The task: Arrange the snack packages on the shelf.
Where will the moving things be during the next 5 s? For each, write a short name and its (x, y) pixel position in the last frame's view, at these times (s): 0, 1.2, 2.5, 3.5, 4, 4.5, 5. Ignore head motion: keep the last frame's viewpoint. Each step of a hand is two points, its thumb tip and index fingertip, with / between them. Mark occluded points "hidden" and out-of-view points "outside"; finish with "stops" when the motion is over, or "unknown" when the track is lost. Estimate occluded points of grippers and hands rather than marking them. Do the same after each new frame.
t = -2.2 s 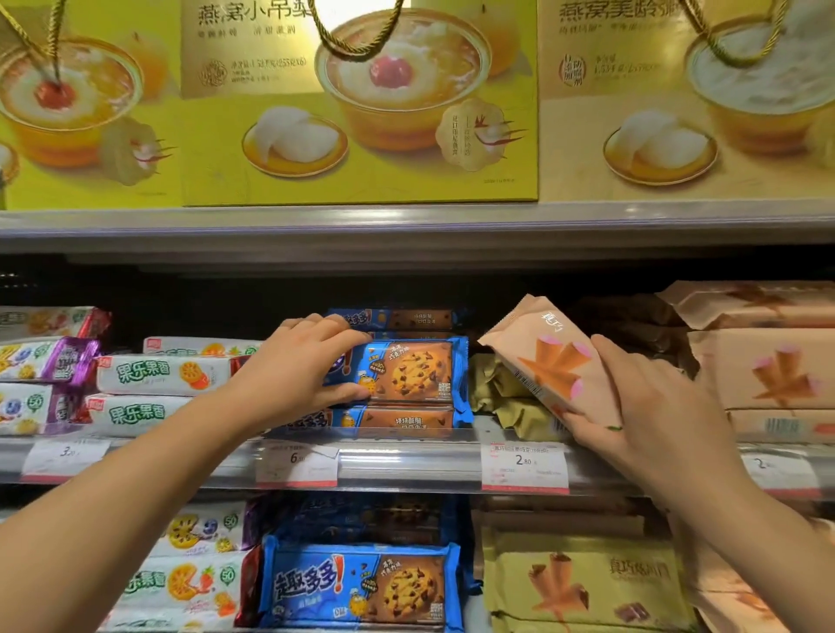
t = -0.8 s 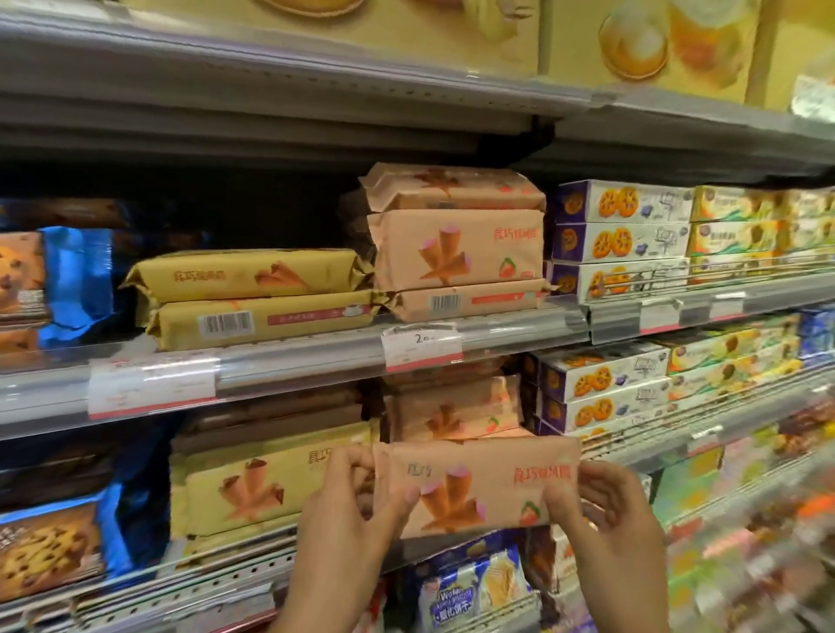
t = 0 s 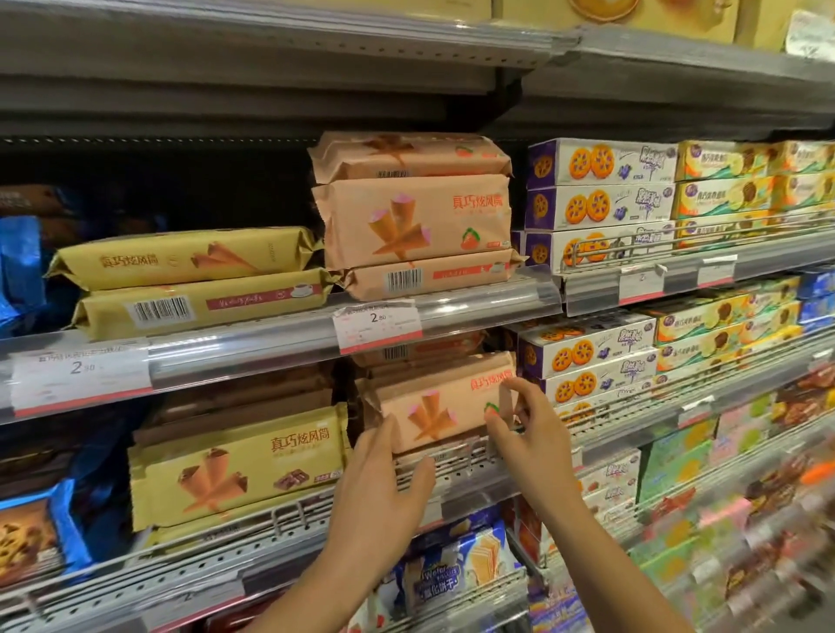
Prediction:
left hand: (432, 449)/(398, 400) (432, 495)/(393, 426) outside outside outside outside outside
right hand: (491, 413)/(500, 384) (488, 449)/(492, 402) (319, 597)/(320, 506) outside outside outside outside

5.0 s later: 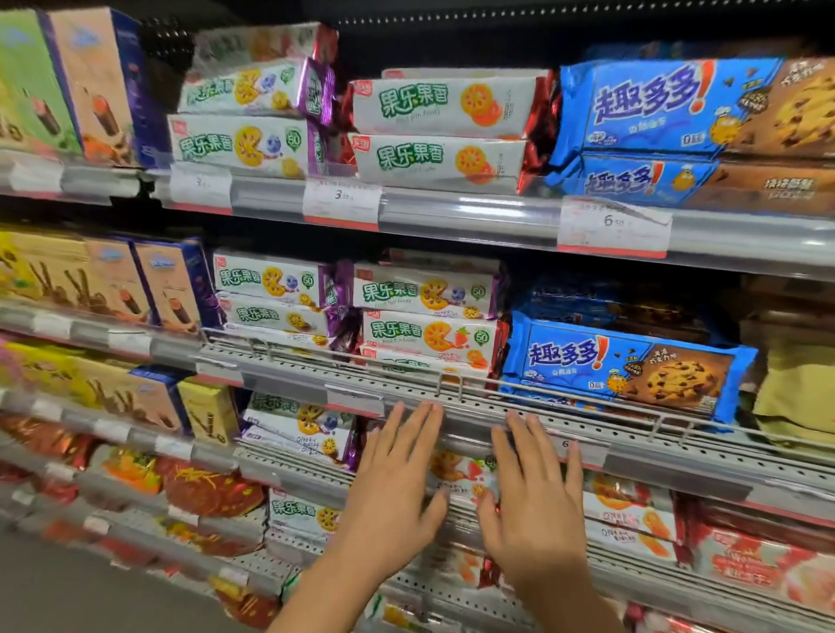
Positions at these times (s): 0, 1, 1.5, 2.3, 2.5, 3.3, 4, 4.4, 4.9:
purple-ended blueberry biscuit pack: (424, 290) (424, 290) (406, 301) (379, 166) (381, 179) stops
red-ended strawberry biscuit pack: (261, 46) (261, 46) (261, 46) (261, 46) (261, 46) (261, 46) (279, 51) (266, 41) outside
left hand: (449, 483)/(437, 402) (336, 442)/(336, 388) (338, 440)/(338, 391) (283, 265)/(284, 198) (309, 277)/(306, 200) (234, 42)/outside (270, 60)/(271, 8) (259, 53)/(246, 9) (218, 64)/outside
right hand: (488, 492)/(499, 438) (428, 337)/(438, 290) (432, 330)/(434, 299) (416, 194)/(415, 124) (424, 194)/(418, 150) (407, 187)/(412, 153) (402, 184)/(405, 152) (399, 179)/(401, 147) (399, 184)/(397, 146)

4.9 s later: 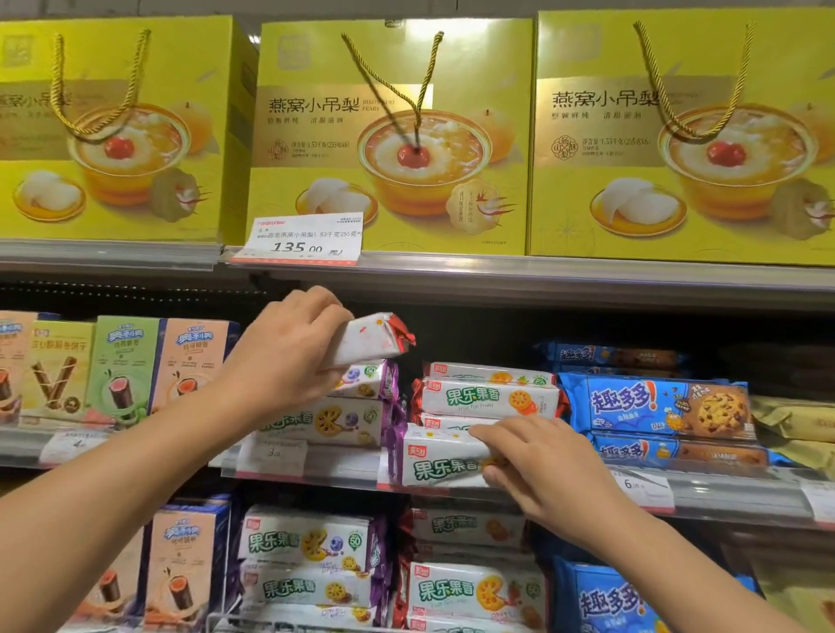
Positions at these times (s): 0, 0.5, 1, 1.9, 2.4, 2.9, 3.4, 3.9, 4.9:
purple-ended blueberry biscuit pack: (457, 457) (430, 344) (331, 333) (338, 344) (338, 344) (338, 344) (338, 344) (338, 344) hidden
red-ended strawberry biscuit pack: (355, 341) (312, 495) (309, 490) (312, 492) (389, 568) (457, 592) (484, 536) (471, 537) (472, 535)
left hand: (341, 378)/(347, 323) (295, 534)/(308, 475) (292, 521)/(293, 481) (292, 527)/(302, 473) (375, 600)/(407, 514) (404, 602)/(366, 581) (449, 575)/(422, 517) (451, 587)/(413, 526) outside
right hand: (487, 468)/(474, 434) (461, 363)/(462, 330) (345, 336)/(350, 320) (365, 355)/(359, 356) (386, 608)/(397, 516) outside/(545, 614) (546, 549)/(550, 524) (527, 559)/(535, 526) outside

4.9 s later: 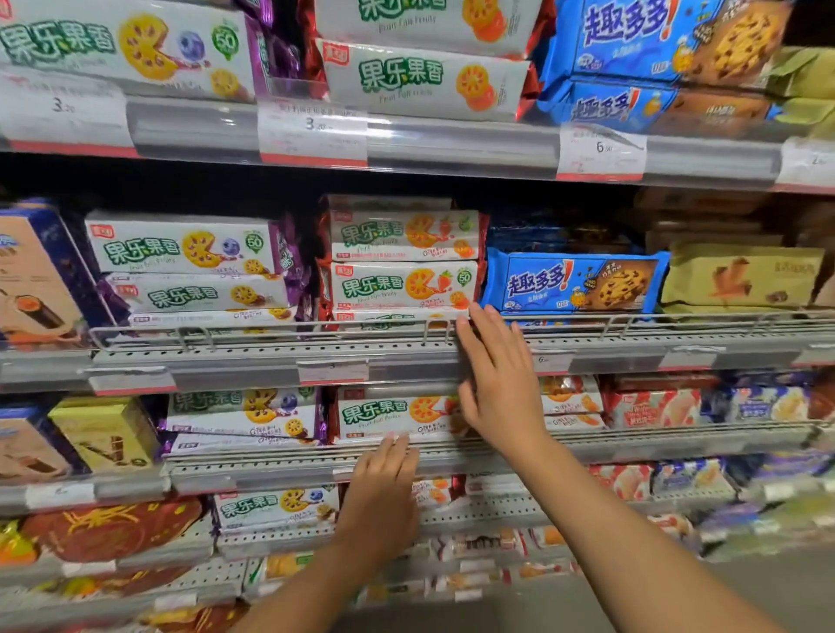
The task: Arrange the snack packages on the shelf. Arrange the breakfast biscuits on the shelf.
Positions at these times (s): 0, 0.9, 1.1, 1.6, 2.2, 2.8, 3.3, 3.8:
green-ended breakfast biscuit pack: hidden hidden hidden hidden hidden (492, 562) (492, 562) (478, 536)
left hand: (411, 508)/(412, 451) (429, 529)/(422, 459) (440, 510)/(423, 450) (458, 502)/(425, 443) (442, 572)/(437, 518) (438, 551)/(435, 514) (453, 574)/(460, 552) (471, 538)/(458, 533)
right hand: (471, 378)/(466, 317) (479, 392)/(472, 331) (538, 463)/(522, 420) (567, 496)/(542, 444) (533, 488)/(533, 476) (531, 482)/(533, 469) (493, 544)/(496, 508) (497, 550)/(495, 511)

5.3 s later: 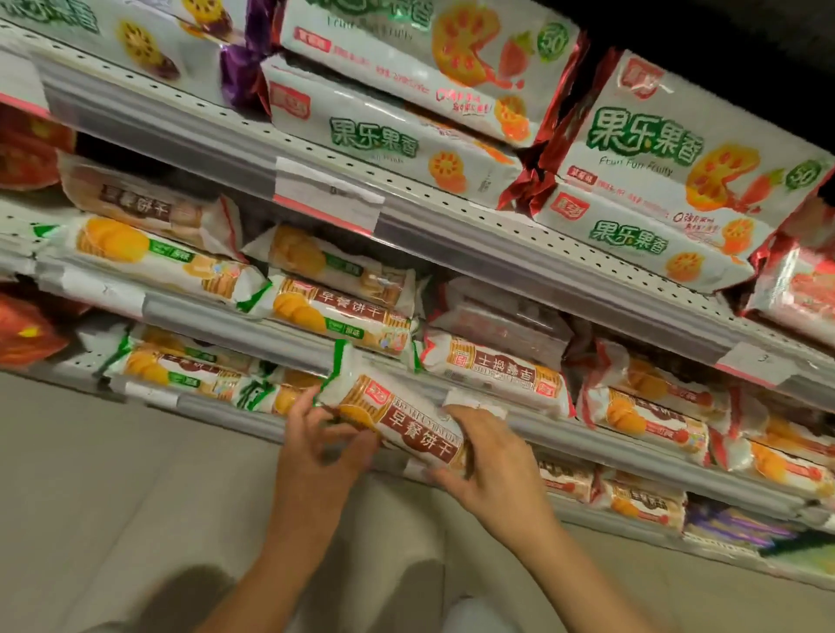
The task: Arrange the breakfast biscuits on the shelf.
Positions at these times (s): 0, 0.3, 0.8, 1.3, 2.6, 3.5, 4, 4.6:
green-ended breakfast biscuit pack: (395, 415) (323, 427) (319, 423) (294, 424) (224, 418) (165, 450) (216, 445) (240, 419)
red-ended breakfast biscuit pack: (150, 206) (150, 206) (150, 206) (150, 206) (150, 210) (227, 392) (319, 389) (499, 316)
left hand: (379, 433)/(326, 382) (337, 433)/(323, 411) (314, 440)/(319, 402) (286, 430)/(297, 404) (227, 405)/(246, 405) (166, 398)/(214, 379) (234, 410)/(264, 387) (232, 399)/(247, 379)
right hand: (425, 465)/(444, 409) (364, 475)/(379, 420) unknown

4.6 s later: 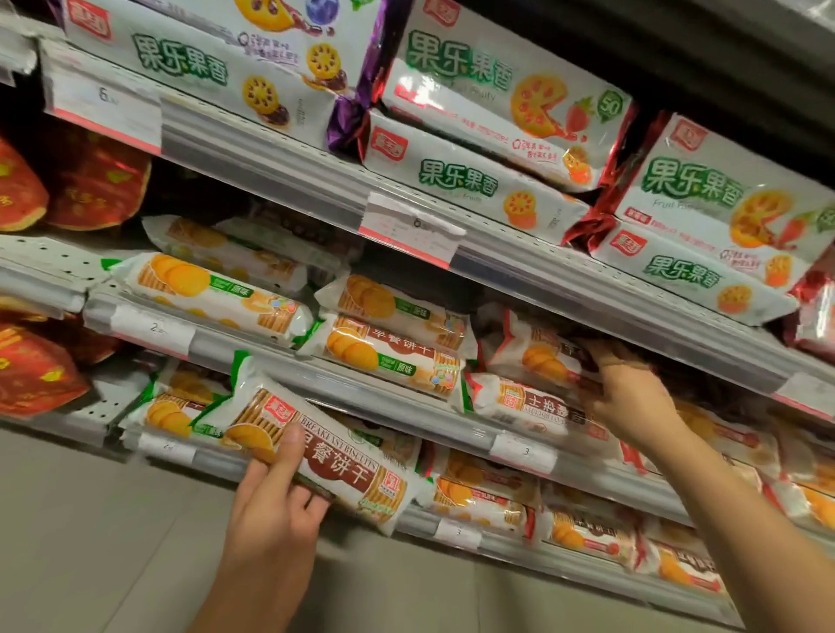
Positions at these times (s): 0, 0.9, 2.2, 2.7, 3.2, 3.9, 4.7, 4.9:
green-ended breakfast biscuit pack: (320, 450) (292, 416) (200, 432) (235, 424) (246, 427) (200, 433) (184, 269) (213, 223)
red-ended breakfast biscuit pack: (545, 355) (526, 365) hidden hidden hidden hidden hidden hidden
green-ended breakfast biscuit pack: (224, 253) (224, 253) (176, 247) (197, 263) (153, 258) stops
left hand: (297, 434)/(302, 418) (274, 412)/(278, 396) (195, 440)/(196, 416) (235, 430)/(211, 415) (212, 439)/(210, 438) (206, 442)/(186, 430) (218, 422)/(206, 412) (228, 423)/(220, 415)
right hand: (571, 394)/(589, 361) (315, 461)/(325, 388) (250, 278)/(267, 247) (285, 248)/(287, 242) (297, 256)/(279, 240) (231, 261)/(229, 253) (225, 317)/(212, 245) (232, 252)/(225, 194)

